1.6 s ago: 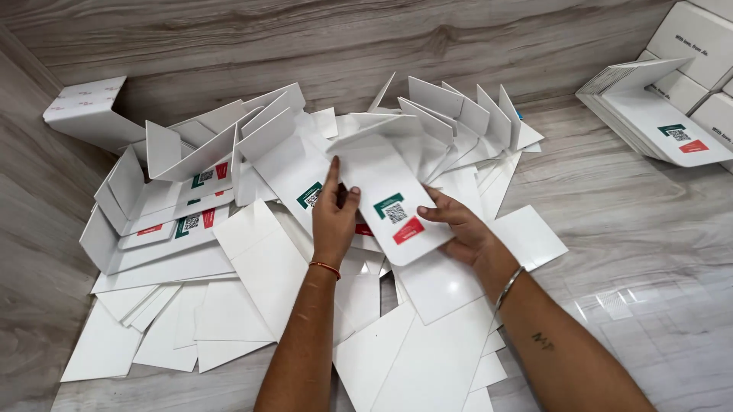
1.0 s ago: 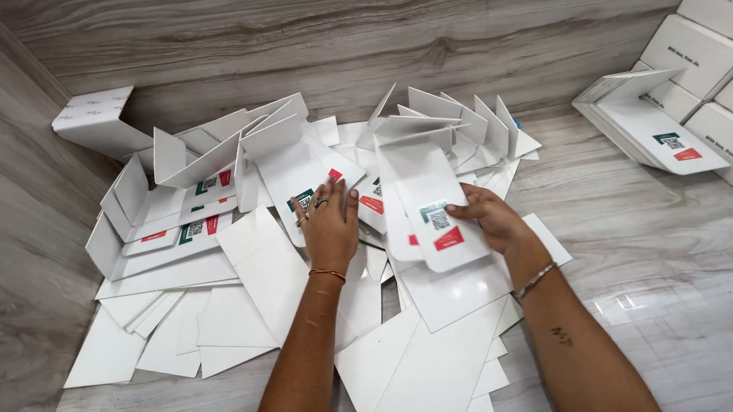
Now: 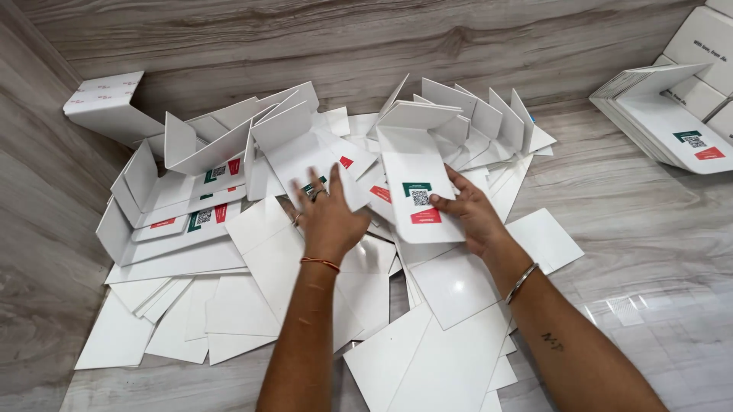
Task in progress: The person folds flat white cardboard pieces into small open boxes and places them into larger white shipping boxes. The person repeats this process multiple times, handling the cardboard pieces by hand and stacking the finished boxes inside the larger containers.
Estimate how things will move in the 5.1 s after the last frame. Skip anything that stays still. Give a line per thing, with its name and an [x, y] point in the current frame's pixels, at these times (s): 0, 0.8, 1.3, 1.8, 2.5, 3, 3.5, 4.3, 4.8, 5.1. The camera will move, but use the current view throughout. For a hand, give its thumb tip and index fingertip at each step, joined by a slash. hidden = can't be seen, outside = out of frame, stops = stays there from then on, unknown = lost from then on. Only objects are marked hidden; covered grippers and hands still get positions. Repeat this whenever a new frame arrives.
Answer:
bunch of white folded QR stands: [417, 177] [403, 191] [389, 192] [372, 169] [363, 164] [289, 213] [304, 210] [322, 204] [297, 184] [315, 218]
white folded QR stand: [300, 166] [356, 181] [371, 199] hidden hidden hidden hidden hidden hidden hidden
white folded QR stand: [448, 132] [448, 132] [448, 132] [448, 132] [448, 132] [448, 132] [408, 173] [445, 145] [255, 330] [310, 255]
left hand: [357, 217]/[334, 169] [363, 201]/[317, 188] [368, 205]/[352, 184] [361, 191]/[354, 176] [331, 177]/[342, 171] [254, 233]/[314, 177] [260, 232]/[339, 183] [288, 216]/[344, 184] [294, 210]/[341, 185] [280, 224]/[327, 182]
right hand: [428, 199]/[438, 167] [422, 210]/[441, 177] [417, 206]/[424, 184] [422, 192]/[421, 184] [414, 196]/[405, 204] [381, 216]/[397, 215] [381, 221]/[392, 192] [475, 194]/[463, 164] [384, 279]/[373, 256] [400, 266]/[382, 231]

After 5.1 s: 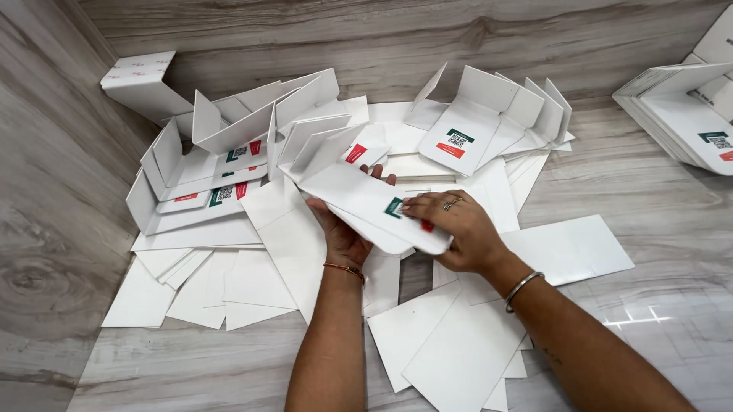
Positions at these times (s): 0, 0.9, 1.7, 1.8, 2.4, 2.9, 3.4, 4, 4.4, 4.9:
bunch of white folded QR stands: [341, 197] [357, 196] [351, 190] [350, 190] [363, 187] [356, 185] [356, 187] [360, 186] [404, 164] [435, 153]
white folded QR stand: [366, 195] [364, 188] [365, 178] [365, 178] [376, 179] [368, 176] hidden hidden hidden hidden
white folded QR stand: [467, 124] [467, 124] [467, 124] [467, 124] [483, 143] [451, 123] [366, 176] [372, 178] [413, 163] [446, 153]
left hand: [309, 200]/[354, 163] [361, 205]/[384, 165] [339, 198]/[380, 166] [341, 198]/[377, 167] [351, 193]/[384, 171] [345, 194]/[375, 168] [363, 196]/[377, 167] [381, 204]/[391, 168] [394, 194]/[375, 170] [406, 196]/[384, 169]
right hand: [422, 247]/[407, 211] [413, 230]/[401, 197] [391, 261]/[384, 205] [417, 237]/[391, 200] [430, 200]/[476, 181] [467, 195]/[475, 161] [425, 239]/[406, 195] [406, 251]/[402, 193] [434, 235]/[444, 162] [483, 184]/[494, 151]

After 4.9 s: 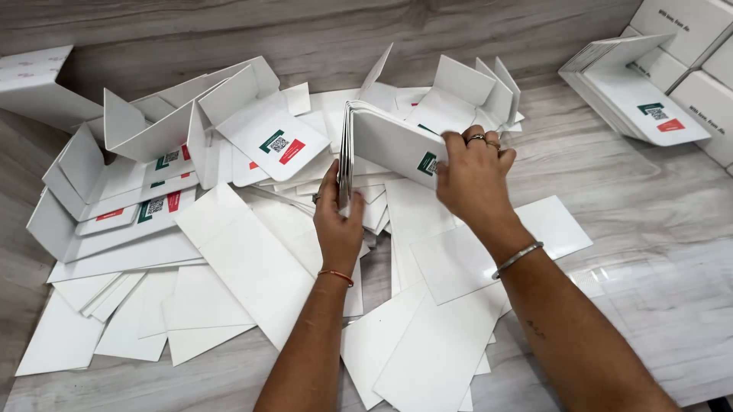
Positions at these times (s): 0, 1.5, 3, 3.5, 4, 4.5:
bunch of white folded QR stands: [387, 143] [520, 132] [666, 93] [663, 89] stops
white folded QR stand: [391, 145] [528, 134] [670, 92] [667, 88] [670, 86] [664, 85]
left hand: [359, 191]/[334, 163] [472, 152]/[453, 110] [675, 152]/[637, 118] [685, 151]/[635, 118] [677, 147]/[638, 114] [654, 157]/[628, 126]
right hand: [439, 172]/[447, 137] [554, 171]/[561, 156] [668, 159]/[697, 152] [689, 149]/[686, 146] [728, 143]/[687, 145] [704, 142]/[689, 143]

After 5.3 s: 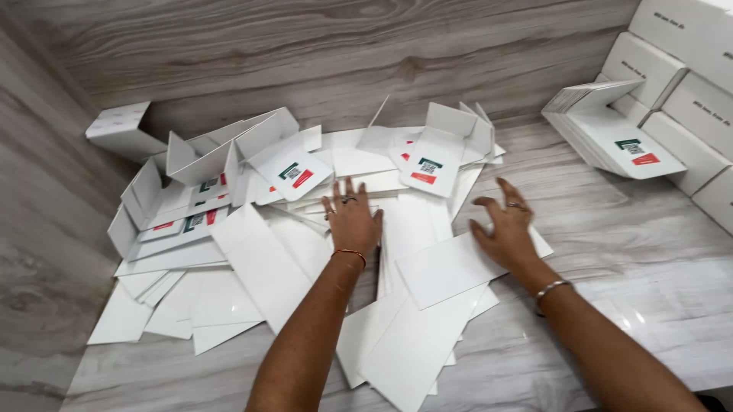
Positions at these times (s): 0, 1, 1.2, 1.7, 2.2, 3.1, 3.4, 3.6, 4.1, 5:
white folded QR stand: [438, 152] [436, 147] [438, 141] [425, 150] [434, 150] [358, 180] [346, 186] [343, 185] [342, 165] [344, 181]
white folded QR stand: [282, 157] [282, 157] [282, 157] [284, 159] [340, 182] [337, 194] [344, 192] [342, 190] [341, 168] [343, 184]
white folded QR stand: [476, 137] [476, 137] [476, 137] [476, 137] [476, 137] [476, 137] [476, 137] [476, 137] [476, 137] [452, 147]
left hand: [381, 213]/[361, 184] [351, 213]/[335, 193] [353, 210]/[351, 195] [319, 202]/[303, 187] [376, 212]/[365, 209] [332, 205]/[309, 186] [329, 206]/[311, 185] [329, 205]/[313, 184] [340, 195]/[320, 179] [350, 196]/[360, 179]
right hand: [471, 224]/[475, 203] [399, 194]/[435, 180] [403, 183]/[432, 161] [393, 188]/[422, 180] [401, 192]/[446, 180] [361, 221]/[384, 176] [359, 237]/[366, 189] [358, 234]/[364, 190] [363, 221]/[370, 184] [401, 184]/[411, 181]

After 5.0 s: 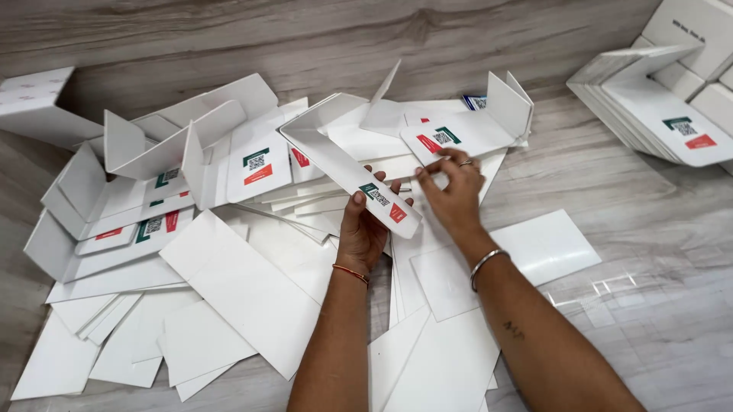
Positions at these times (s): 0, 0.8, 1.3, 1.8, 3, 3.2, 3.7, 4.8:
white folded QR stand: [344, 173] [348, 172] [340, 175] [343, 175] [345, 172] [346, 173] [346, 172] [324, 173]
white folded QR stand: [472, 126] [478, 134] [338, 181] [342, 176] [338, 170] [338, 171] [337, 173] hidden
white folded QR stand: [519, 94] [519, 94] [519, 94] [519, 94] [519, 94] [494, 146] [480, 145] [311, 181]
white folded QR stand: [392, 113] [392, 113] [392, 113] [392, 113] [426, 135] stops
left hand: [360, 192]/[368, 168] [357, 189]/[372, 167] [329, 185]/[365, 166] [326, 186]/[367, 168] [338, 188]/[370, 171] [340, 186]/[371, 171] [339, 185]/[373, 170] [299, 195]/[352, 160]
right hand: [417, 173]/[428, 169] [435, 179]/[472, 168] [385, 230]/[378, 194] [404, 249]/[374, 191] [431, 159]/[465, 175] [427, 173]/[469, 157] [424, 179]/[447, 159] [334, 253]/[325, 195]

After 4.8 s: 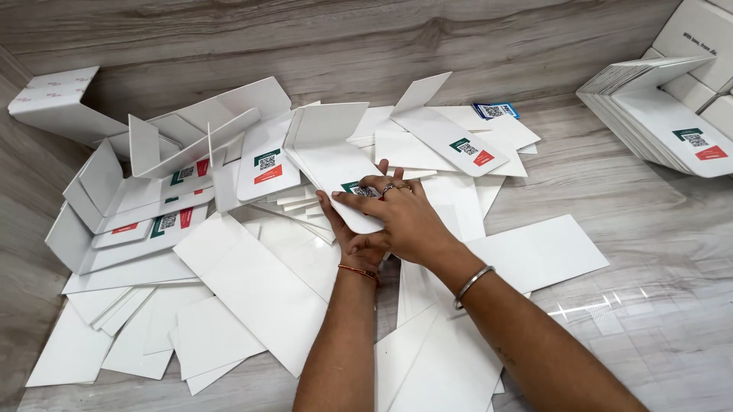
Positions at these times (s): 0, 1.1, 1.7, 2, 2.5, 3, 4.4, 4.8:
white folded QR stand: [338, 174] [348, 173] [349, 172] [349, 176] [362, 162] [389, 150] [387, 161] [444, 149]
white folded QR stand: [342, 169] [341, 168] [328, 174] hidden hidden hidden hidden hidden
white folded QR stand: [442, 132] [444, 135] [412, 141] [362, 165] [368, 158] [393, 153] [398, 163] [465, 153]
left hand: [313, 195]/[365, 162] [334, 191]/[384, 171] [341, 188]/[384, 170] [344, 183]/[384, 172] [379, 181]/[398, 179] [356, 173]/[327, 158] [352, 187]/[330, 179] [400, 175]/[385, 157]
right hand: [347, 252]/[339, 195] [439, 175]/[475, 163] [457, 187]/[452, 157] [400, 210]/[400, 182] [395, 216]/[393, 167] [432, 212]/[428, 134] [440, 188]/[442, 176] [499, 191]/[490, 154]

